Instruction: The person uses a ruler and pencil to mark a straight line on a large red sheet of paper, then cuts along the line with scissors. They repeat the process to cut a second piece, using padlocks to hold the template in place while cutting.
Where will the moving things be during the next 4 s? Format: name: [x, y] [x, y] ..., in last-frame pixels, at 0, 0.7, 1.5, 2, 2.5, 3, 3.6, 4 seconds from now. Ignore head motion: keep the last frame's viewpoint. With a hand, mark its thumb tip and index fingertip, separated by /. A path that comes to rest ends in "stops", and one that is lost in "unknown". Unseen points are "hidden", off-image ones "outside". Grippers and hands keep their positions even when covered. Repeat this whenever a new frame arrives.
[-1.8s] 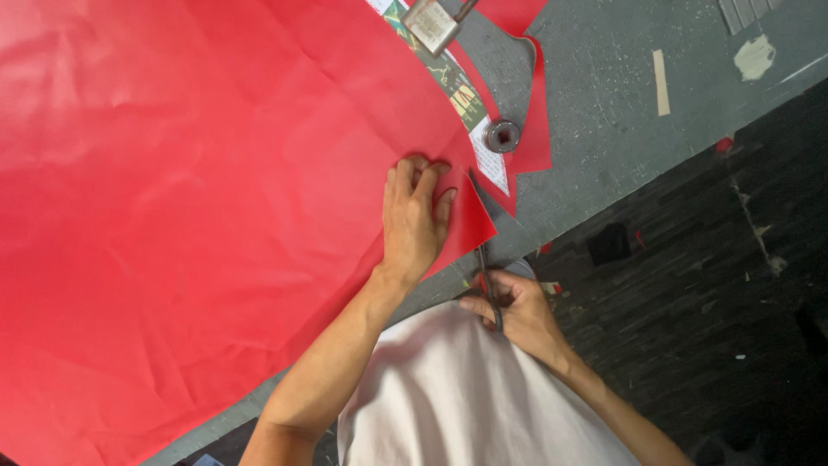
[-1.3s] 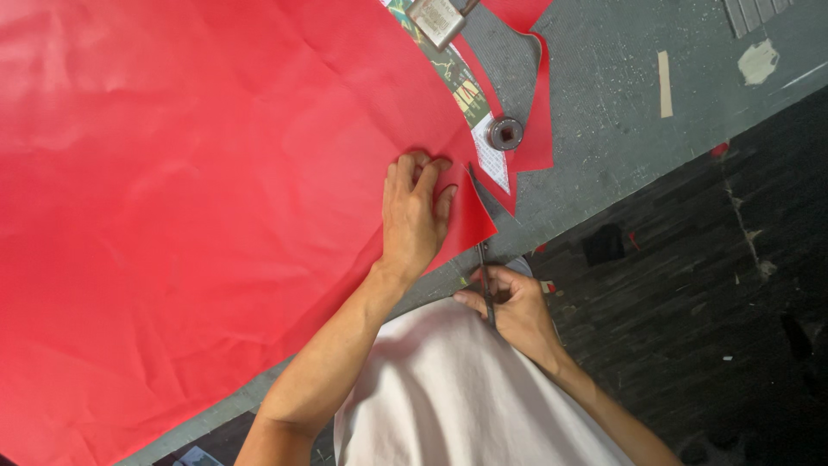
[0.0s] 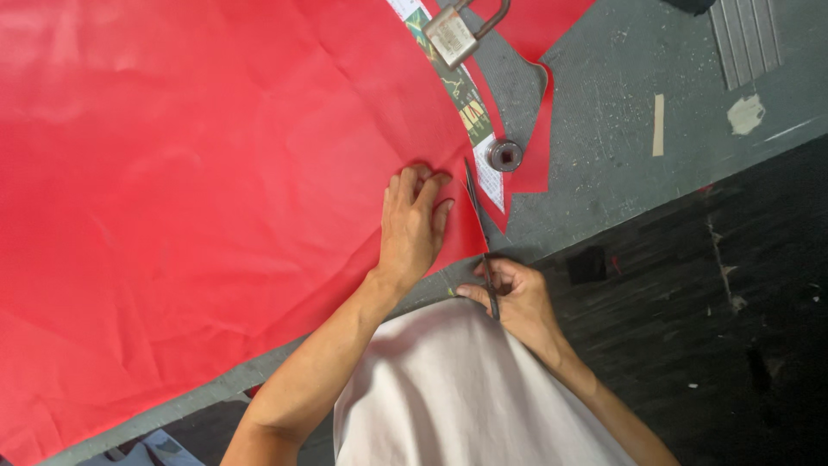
scissors with red and black handles: [483, 243] [493, 220] [503, 193] [501, 180] [493, 159] [485, 143] [477, 124] [468, 106]
right hand: [462, 292]/[477, 281] [476, 272]/[488, 259] [491, 247]/[504, 235] [492, 231]/[504, 221] [485, 215]/[500, 205] [477, 198]/[492, 191] [471, 175]/[486, 168] [464, 161]/[480, 155]

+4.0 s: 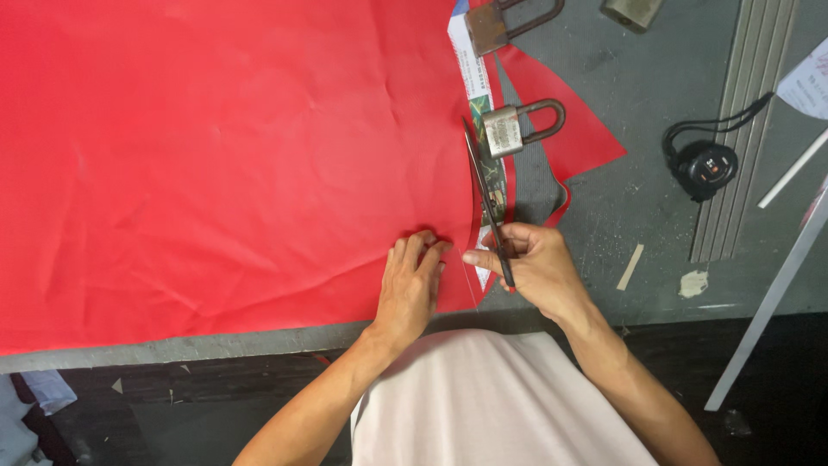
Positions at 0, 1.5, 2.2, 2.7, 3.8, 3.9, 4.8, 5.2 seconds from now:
scissors with red and black handles: [488, 205] [476, 145] [468, 114] [464, 99] [440, 141] [439, 137] [429, 121] [430, 106]
large red sheet: [226, 162] [226, 162] [226, 162] [226, 162] [88, 61] [94, 54] [82, 28] [82, 28]
left hand: [438, 267]/[446, 242] [434, 261]/[441, 237] [450, 282]/[441, 237] [448, 275]/[441, 236] [428, 2]/outside outside outside outside
right hand: [469, 256]/[482, 250] [460, 204]/[474, 193] [459, 180]/[474, 167] [456, 165]/[471, 155] [408, 195]/[415, 186] [405, 193]/[412, 183] [391, 172]/[403, 164] [390, 160]/[400, 156]

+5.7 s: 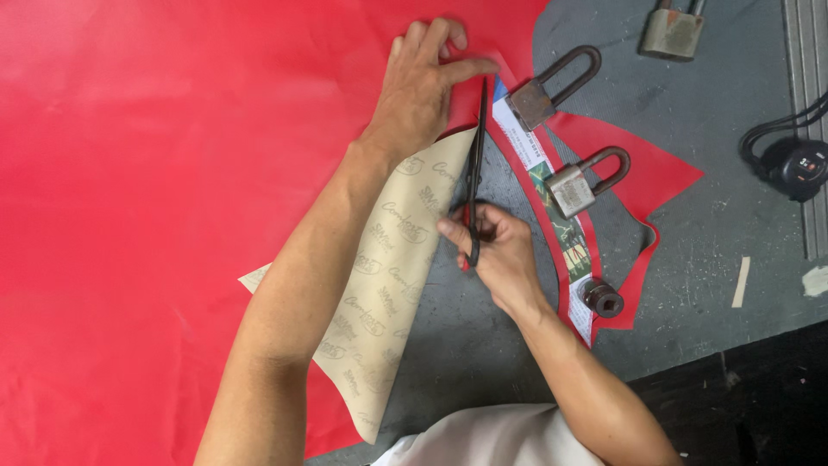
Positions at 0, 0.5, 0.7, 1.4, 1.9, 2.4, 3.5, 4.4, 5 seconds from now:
scissors with red and black handles: [477, 175] [477, 147] [478, 142] [476, 135] [618, 263] [606, 132] [629, 229] [563, 159] [662, 124]
left hand: [447, 80]/[496, 68] [455, 67]/outside [456, 67]/outside [451, 75]/[478, 9] [475, 63]/[471, 15] [489, 166]/[475, 124] [514, 164]/[511, 137] [516, 165]/[512, 136] [427, 200]/[403, 172]
right hand: [443, 227]/[450, 226] [439, 199]/[449, 206] [438, 194]/[448, 201] [439, 177]/[447, 192] [573, 302]/[576, 288] [584, 208]/[612, 152] [628, 275]/[636, 271] [553, 201]/[560, 201] [663, 194]/[676, 135]

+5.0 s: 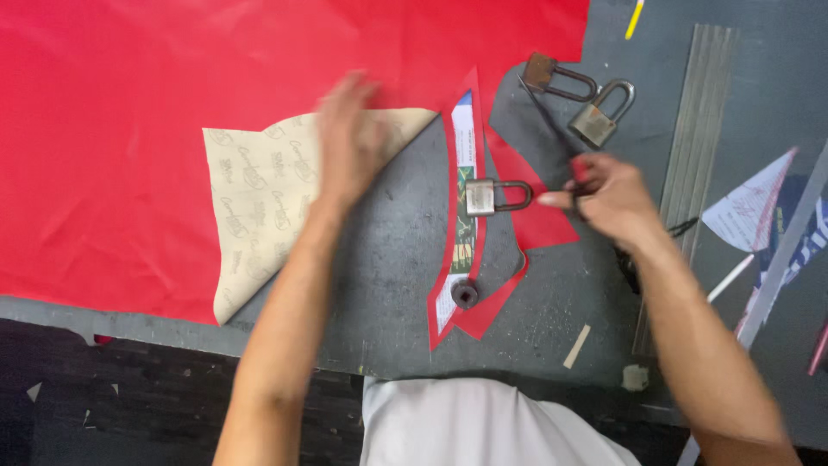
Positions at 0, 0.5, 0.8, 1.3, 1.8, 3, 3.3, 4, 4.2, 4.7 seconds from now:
scissors with red and black handles: [567, 145] [655, 190] stops
large red sheet: [213, 104] [197, 151] [206, 169] [241, 141] stops
curved printed paper template: [463, 214] [463, 214] [463, 214] [463, 214] [482, 208] [461, 193] [450, 199] stops
silver padlock: [480, 197] [480, 197] [480, 197] [480, 197] [559, 178] [566, 175] stops
round metal socket weight: [464, 294] [464, 294] [459, 293] [621, 231] hidden [614, 210] stops
white pencil: [731, 277] [731, 277] [731, 277] [731, 277] [731, 277] [566, 278] [503, 313] [501, 305] [506, 312] [509, 288]
small triangular red scrap: [481, 316] [481, 316] [481, 316] [538, 276] [564, 255] stops
left hand: [379, 121]/[369, 85] [356, 238]/[327, 209] [436, 309]/[428, 287] [459, 303]/[439, 267] [455, 302]/[446, 280] [461, 318]/[463, 264] [458, 320]/[462, 263] [454, 324]/[461, 261] stops
right hand: [546, 201]/[573, 166] [538, 244]/[551, 195] [451, 295]/[448, 263] [534, 225]/[541, 193] [546, 184]/[571, 150] [546, 288]/[547, 266] [488, 308]/[484, 294] [486, 302]/[479, 292] [488, 303]/[484, 295] [491, 281]/[492, 276]

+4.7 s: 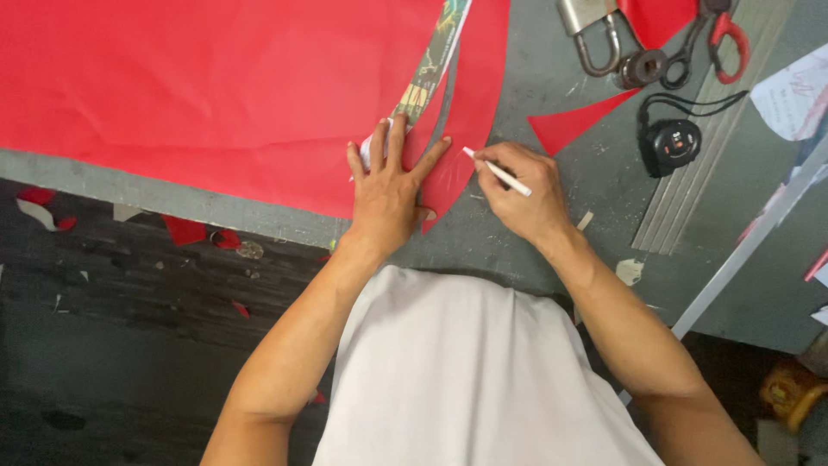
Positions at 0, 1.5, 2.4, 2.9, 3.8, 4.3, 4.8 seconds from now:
curved printed paper template: [436, 52] [462, 52] [461, 70] [447, 51] [785, 177] hidden hidden
white pencil: [497, 171] [554, 187] [548, 188] [647, 216] [709, 238] [743, 250] [743, 250]
left hand: [429, 220]/[448, 138] [394, 133]/[404, 93] [395, 135]/[409, 107] [391, 129]/[418, 100] [714, 236]/[762, 121] outside [798, 230]/outside
right hand: [478, 167]/[480, 161] [539, 195]/[562, 163] [539, 212]/[549, 169] [647, 202]/[636, 223] [780, 149]/[784, 110] unknown

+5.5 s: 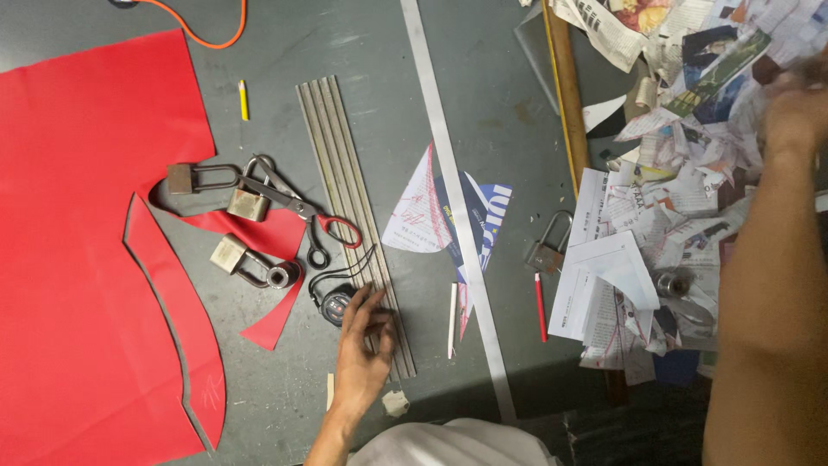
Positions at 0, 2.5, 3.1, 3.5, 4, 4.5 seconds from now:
curved red strip with beige backing: [189, 315] [105, 292] [137, 277] [141, 283] [140, 276] [141, 274]
left hand: [385, 336]/[383, 293] [36, 324]/outside [100, 339]/[62, 281] [103, 337]/[64, 279] [102, 323]/[64, 269] [107, 335]/[67, 269]
right hand: [744, 91]/[786, 43] [80, 399]/[86, 389] [124, 400]/[137, 397] [116, 396]/[140, 396] [123, 392]/[141, 394] [126, 388]/[143, 390]

